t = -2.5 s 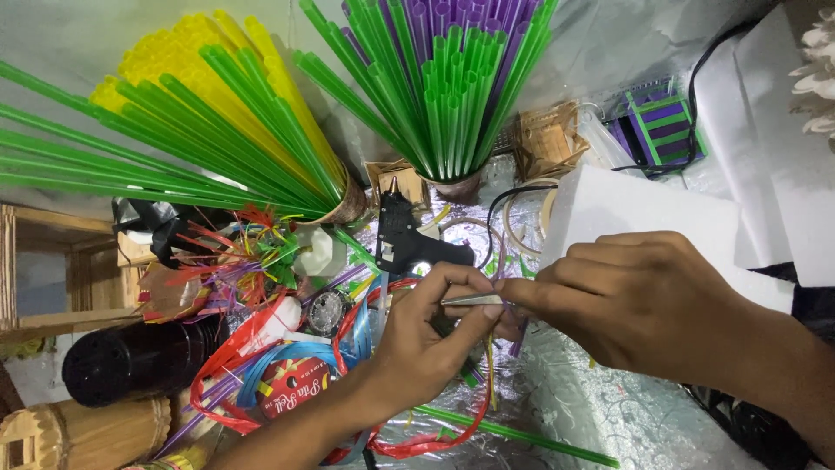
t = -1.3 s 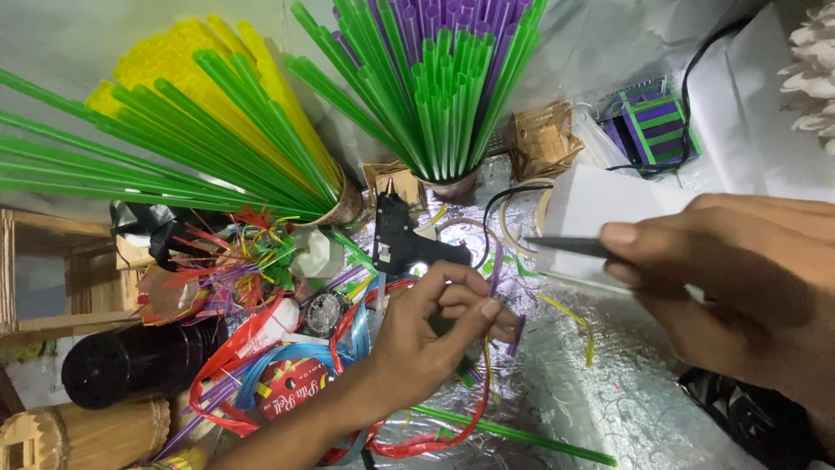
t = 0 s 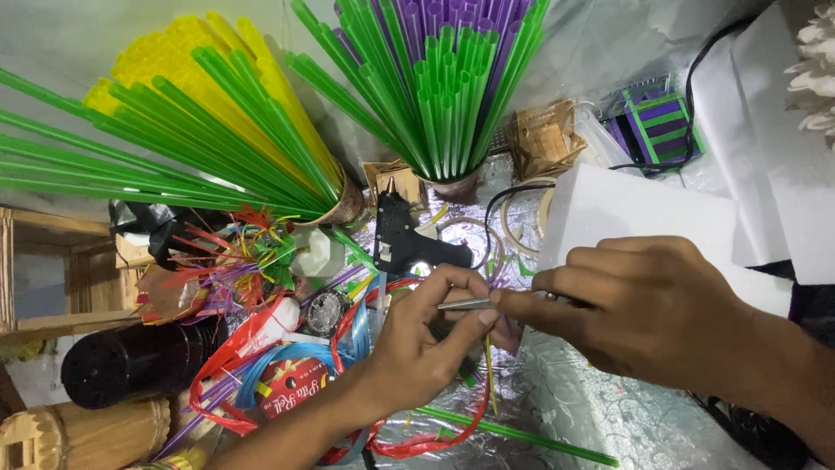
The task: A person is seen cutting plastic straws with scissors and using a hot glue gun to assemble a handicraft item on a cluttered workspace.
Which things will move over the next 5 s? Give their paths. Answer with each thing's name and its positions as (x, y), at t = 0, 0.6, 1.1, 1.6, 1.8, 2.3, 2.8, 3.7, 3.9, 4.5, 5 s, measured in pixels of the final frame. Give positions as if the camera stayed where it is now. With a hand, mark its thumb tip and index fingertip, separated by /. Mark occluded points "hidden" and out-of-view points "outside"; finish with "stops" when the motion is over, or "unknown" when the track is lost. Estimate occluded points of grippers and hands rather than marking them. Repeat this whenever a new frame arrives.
metal scissors: (524, 298) (530, 281) (540, 315) (540, 300) (543, 295) (523, 302) (510, 300) (523, 297) (529, 294) (516, 303) (505, 306)
left hand: (494, 312)/(493, 303) (492, 313)/(500, 296) (488, 306)/(484, 292) (480, 305)/(473, 288) (479, 301)/(478, 275) (486, 304)/(486, 283) stops
right hand: (573, 291)/(502, 301) (563, 286)/(511, 285) (557, 321)/(514, 289) (543, 324)/(514, 265) (539, 323)/(519, 255) (529, 324)/(504, 281) (524, 321)/(506, 282) (525, 322)/(509, 275) (522, 316)/(509, 274) (522, 325)/(508, 289) (522, 323)/(508, 291)

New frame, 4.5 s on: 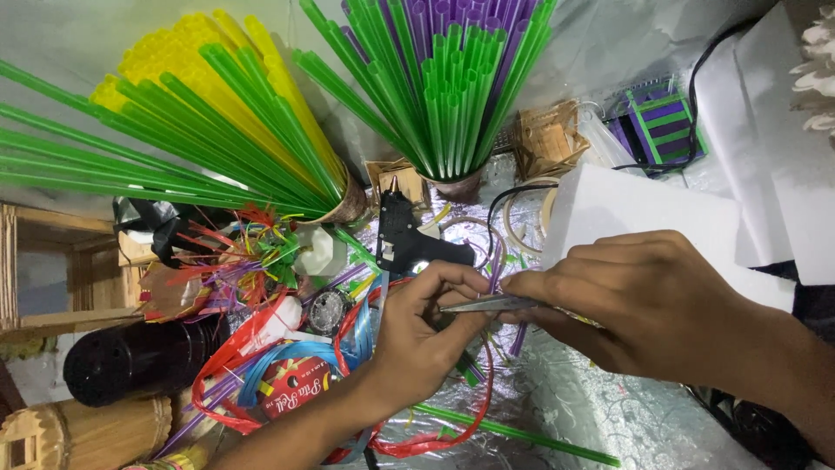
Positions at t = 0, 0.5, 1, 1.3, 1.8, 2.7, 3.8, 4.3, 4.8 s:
metal scissors: (519, 303) (509, 306) (491, 307) (490, 306) (516, 302) (599, 245) (545, 300) (497, 298) (536, 275)
right hand: (525, 324)/(512, 288) (525, 323)/(511, 291) (538, 312)/(505, 301) (549, 308)/(505, 302) (523, 332)/(495, 299) (644, 278)/(611, 252) (554, 316)/(522, 275) (551, 296)/(498, 288) (571, 276)/(509, 276)

